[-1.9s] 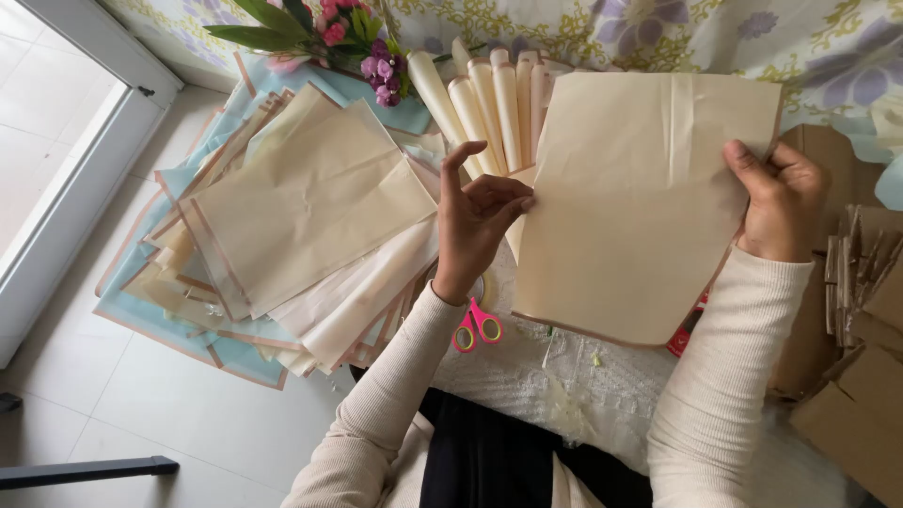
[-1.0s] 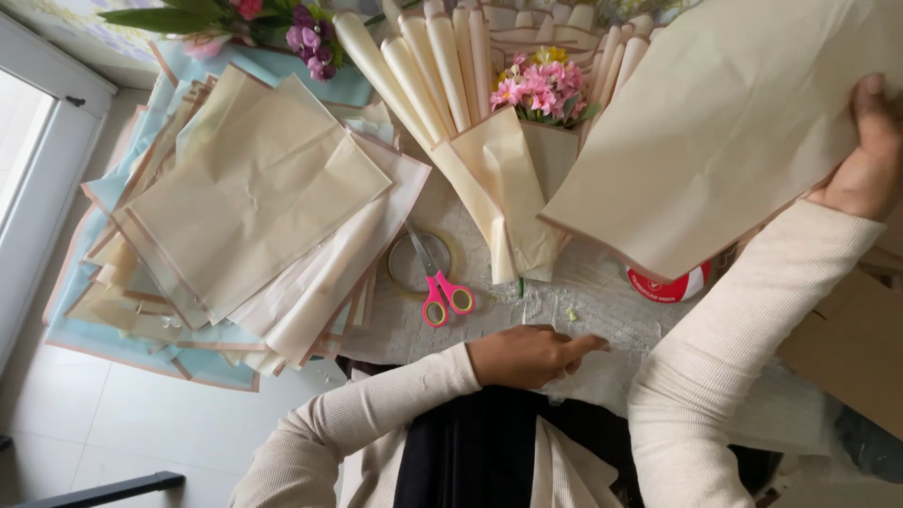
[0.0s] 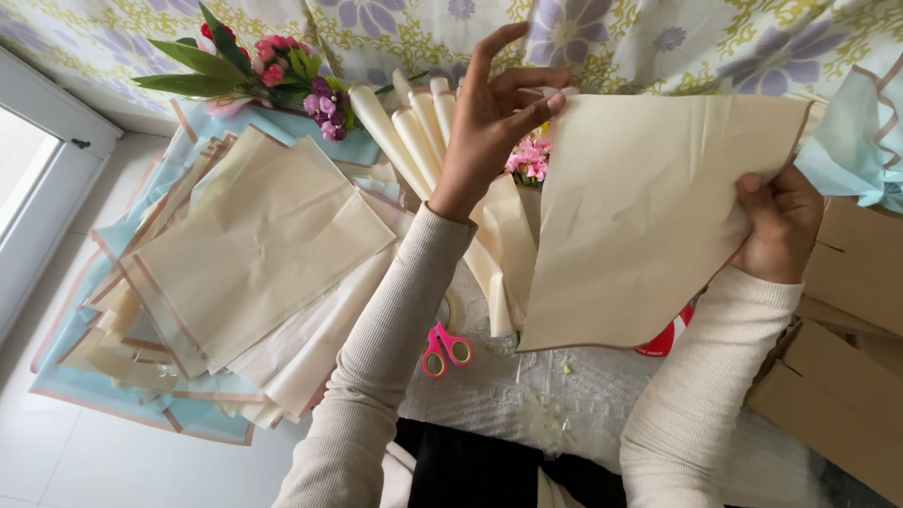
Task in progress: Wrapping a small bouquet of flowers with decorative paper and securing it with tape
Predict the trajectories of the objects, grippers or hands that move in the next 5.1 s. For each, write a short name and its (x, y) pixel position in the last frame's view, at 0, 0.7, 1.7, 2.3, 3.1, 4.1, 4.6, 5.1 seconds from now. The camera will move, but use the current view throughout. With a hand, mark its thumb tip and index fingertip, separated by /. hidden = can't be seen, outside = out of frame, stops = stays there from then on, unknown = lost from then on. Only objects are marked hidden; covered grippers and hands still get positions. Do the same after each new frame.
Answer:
cream wrapping paper sheet with tan border: (642, 216) (579, 250) (555, 285) (580, 282) (619, 237) (582, 277) (569, 273) (588, 232)
left hand: (561, 101)/(528, 31) (548, 112)/(517, 56) (538, 122)/(512, 71) (529, 153)/(484, 143) (557, 426)/(584, 400) (657, 239)/(648, 197) (633, 176)/(620, 152) (582, 158)/(562, 148)
right hand: (744, 177)/(744, 163) (709, 170)/(718, 169) (688, 207)/(678, 195) (672, 187)/(683, 173) (739, 179)/(748, 171) (683, 200)/(688, 187) (660, 203)/(666, 190) (700, 194)/(709, 189)

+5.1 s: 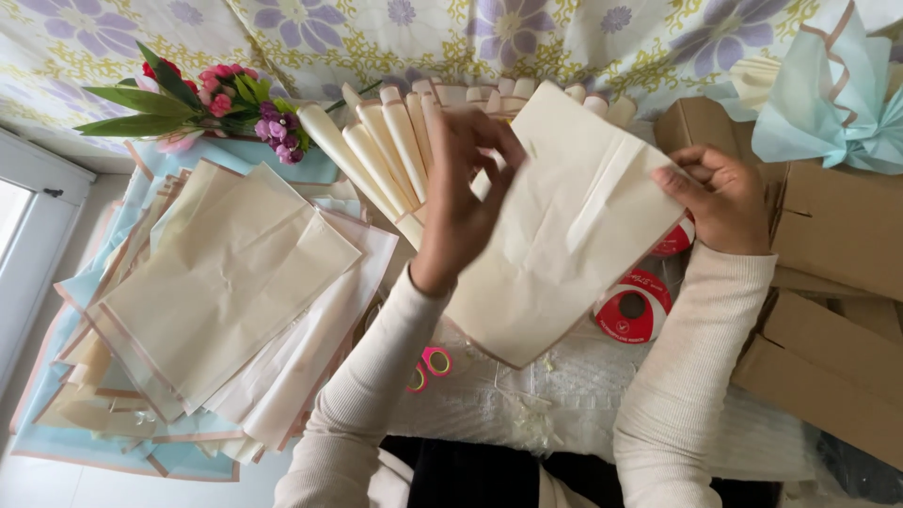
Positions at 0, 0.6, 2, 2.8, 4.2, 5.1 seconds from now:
cream wrapping paper sheet with tan border: (553, 223) (567, 191) (547, 217) (551, 219) (478, 157) (426, 145)
left hand: (516, 155)/(491, 148) (524, 427)/(564, 399) (413, 238)/(367, 204) (481, 259)/(386, 206) (408, 158)/(372, 131) (365, 143)/(355, 134)
right hand: (658, 173)/(667, 166) (687, 146)/(703, 146) (626, 254)/(609, 244) (645, 231)/(633, 210) (568, 154)/(568, 156) (463, 385)/(439, 357)

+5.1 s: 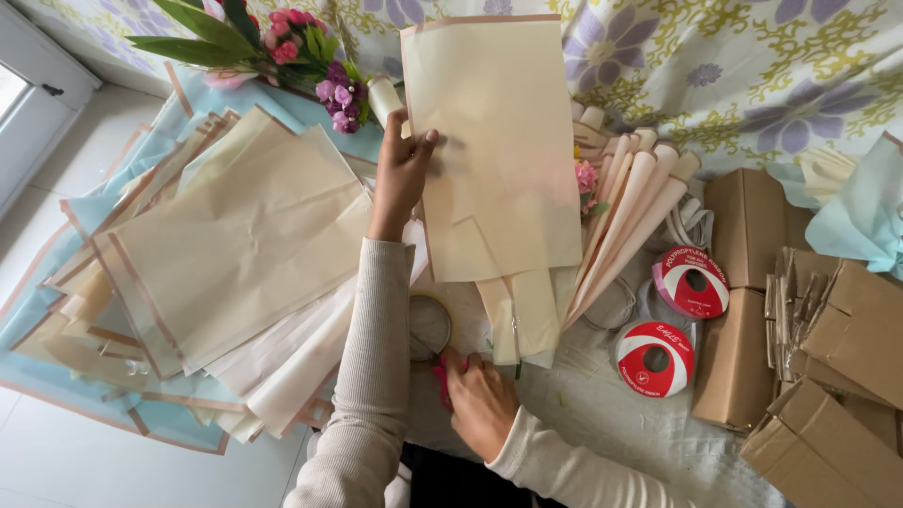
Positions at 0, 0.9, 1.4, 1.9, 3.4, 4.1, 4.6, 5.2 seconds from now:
cream wrapping paper sheet with tan border: (494, 148) (539, 172) (557, 175) (539, 190) (539, 188) (535, 190) (530, 193) (525, 193)
pink-handled scissors: (443, 374) (702, 210) (698, 197) (699, 207) (599, 335) (594, 339) stops
left hand: (434, 130)/(425, 118) (476, 142)/(468, 114) (598, 342)/(577, 325) (600, 284)/(604, 297) (589, 291)/(565, 333) (589, 301)/(564, 327) (584, 303)/(565, 327) (580, 305)/(562, 327)
right hand: (467, 394)/(450, 361) (616, 215)/(655, 189) (634, 180)/(660, 180) (649, 182)/(645, 187) (557, 355)/(555, 363) (545, 362)/(558, 366) (543, 366)/(558, 368) (540, 368)/(559, 372)

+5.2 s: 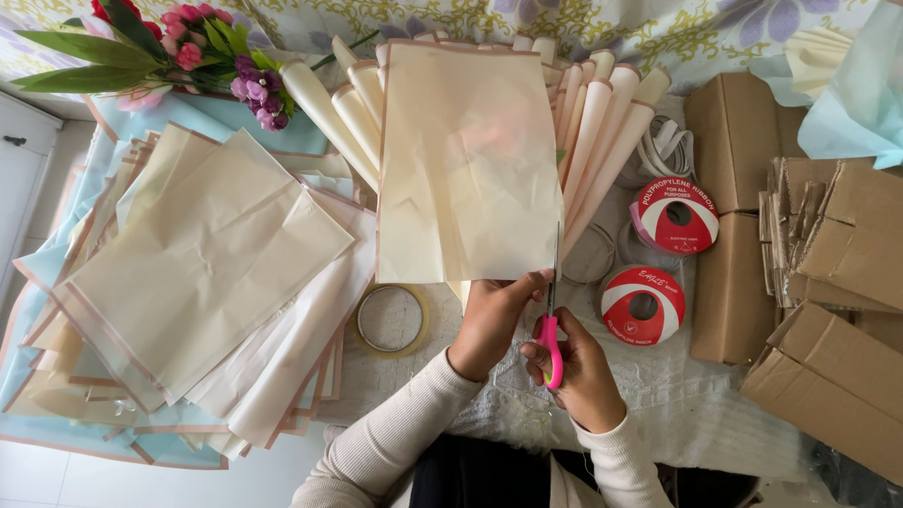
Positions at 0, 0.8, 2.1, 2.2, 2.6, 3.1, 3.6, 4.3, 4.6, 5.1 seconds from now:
cream wrapping paper sheet with tan border: (467, 162) (459, 170) (466, 175) (465, 176) (474, 180) (469, 193) (480, 212) (482, 222) (488, 234) (471, 212)
pink-handled scissors: (550, 319) (549, 317) (552, 309) (552, 308) (561, 296) (559, 280) (570, 252) (578, 211) (594, 183) (690, 193)
left hand: (549, 273)/(531, 301) (535, 284)/(532, 306) (546, 294)/(539, 312) (546, 296)/(537, 313) (555, 298)/(556, 300) (542, 319)/(532, 325) (552, 338)/(526, 357) (555, 351)/(533, 363) (556, 366)/(542, 367) (546, 336)/(545, 349)
right hand: (520, 344)/(542, 344) (524, 341)/(538, 334) (523, 327)/(536, 319) (523, 328)/(536, 318) (535, 317)/(545, 305) (537, 298)/(547, 290) (544, 274)/(564, 284) (552, 228)/(578, 242) (572, 196)/(582, 211) (652, 216)/(704, 211)

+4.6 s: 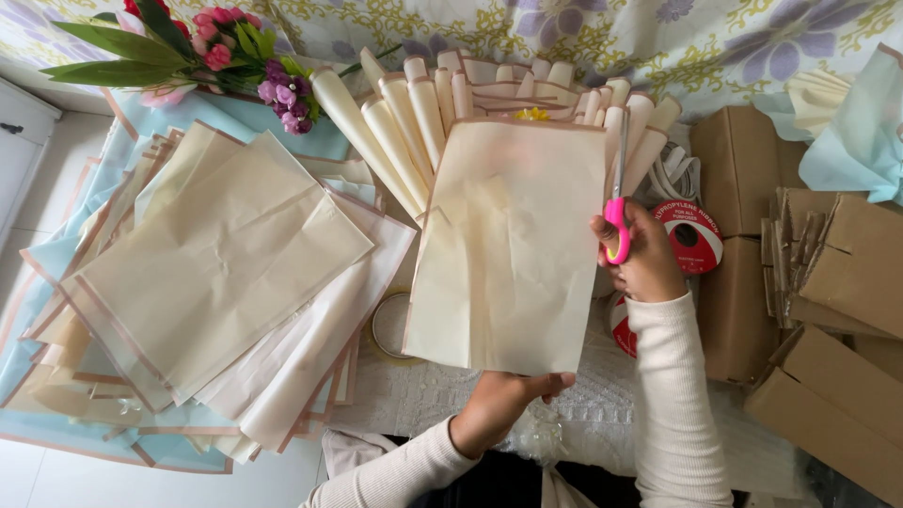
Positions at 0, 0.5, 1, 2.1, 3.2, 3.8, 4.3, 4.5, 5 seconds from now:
cream wrapping paper sheet with tan border: (508, 247) (495, 225) (494, 221) (458, 239) (480, 231) (495, 259) (526, 259) (521, 261) (513, 261)
pink-handled scissors: (617, 203) (701, 217) (689, 230) (691, 237) stops
left hand: (572, 379)/(557, 379) (565, 349)/(562, 362) (560, 331)/(576, 394) (371, 285)/(349, 232) (371, 242)/(284, 206) (391, 247)/(321, 196) (480, 276)/(412, 221) (473, 265)/(419, 220) (445, 256)/(425, 218)
right hand: (591, 214)/(599, 229) (662, 237)/(711, 235) (665, 250)/(702, 255) (507, 173)/(520, 125) (566, 261)/(561, 249) (576, 289)/(576, 281) (569, 277)/(563, 277) (570, 280)/(569, 274) (541, 269)/(546, 265)

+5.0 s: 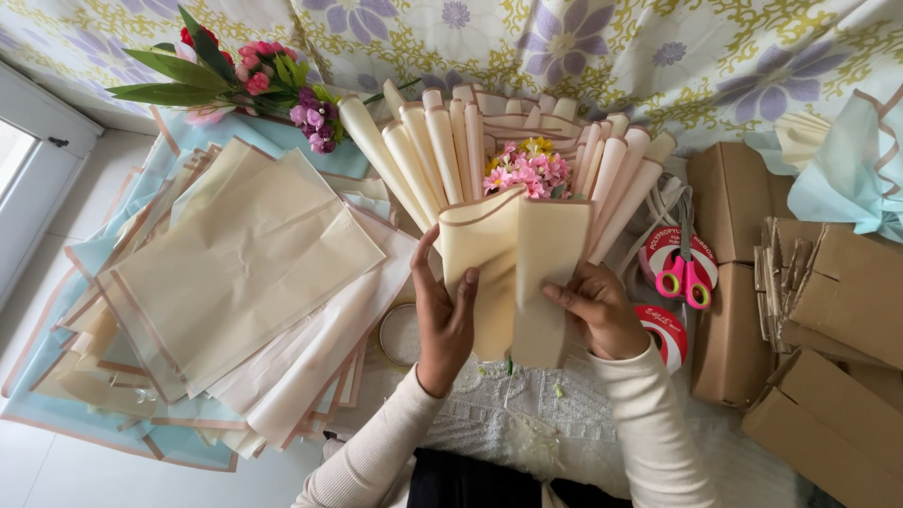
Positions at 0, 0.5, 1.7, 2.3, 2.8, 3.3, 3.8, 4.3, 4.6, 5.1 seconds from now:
cream wrapping paper sheet with tan border: (514, 275) (527, 273) (579, 257) (545, 300) (542, 269) (544, 259) (542, 254) (545, 255) (546, 265) (548, 270)
left hand: (451, 267)/(433, 232) (507, 290)/(452, 246) (575, 396)/(525, 303) (519, 327)/(479, 281) (509, 304)/(462, 256) (518, 306)/(482, 265) (501, 308)/(499, 249) (510, 308)/(562, 266) (504, 303)/(557, 259) (504, 314)/(560, 280)
right hand: (540, 284)/(545, 281) (538, 290)/(557, 273) (580, 313)/(587, 300) (558, 313)/(605, 302) (539, 298)/(559, 277) (533, 311)/(533, 276) (511, 311)/(516, 274) (512, 334)/(526, 290) (520, 334)/(538, 299) (559, 294)/(555, 276)

